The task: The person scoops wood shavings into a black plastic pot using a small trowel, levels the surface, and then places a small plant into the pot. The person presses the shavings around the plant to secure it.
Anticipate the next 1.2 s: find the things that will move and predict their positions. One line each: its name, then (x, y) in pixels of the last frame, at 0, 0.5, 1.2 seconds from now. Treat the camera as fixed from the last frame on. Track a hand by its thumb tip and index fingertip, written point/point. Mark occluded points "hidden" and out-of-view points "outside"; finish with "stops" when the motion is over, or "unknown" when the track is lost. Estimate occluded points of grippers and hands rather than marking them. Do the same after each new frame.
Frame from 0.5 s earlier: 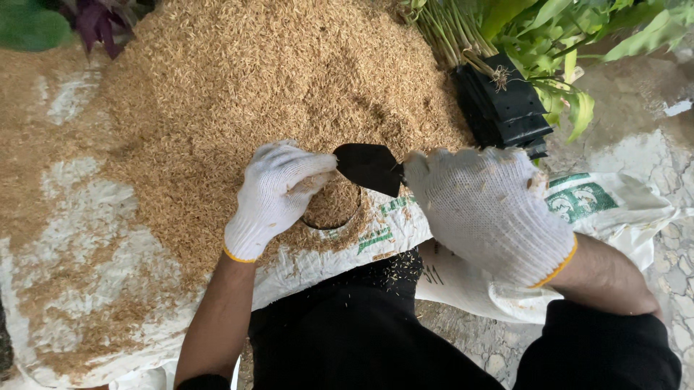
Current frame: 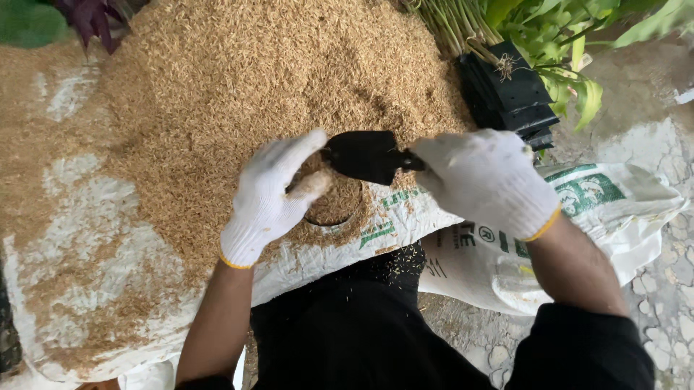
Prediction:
small black trowel: (376, 157) (400, 208) (394, 172)
left hand: (323, 176)/(317, 139) (304, 193)/(288, 209) (301, 195)/(291, 204)
right hand: (418, 165)/(428, 164) (426, 227)/(427, 221) (409, 187)/(415, 176)

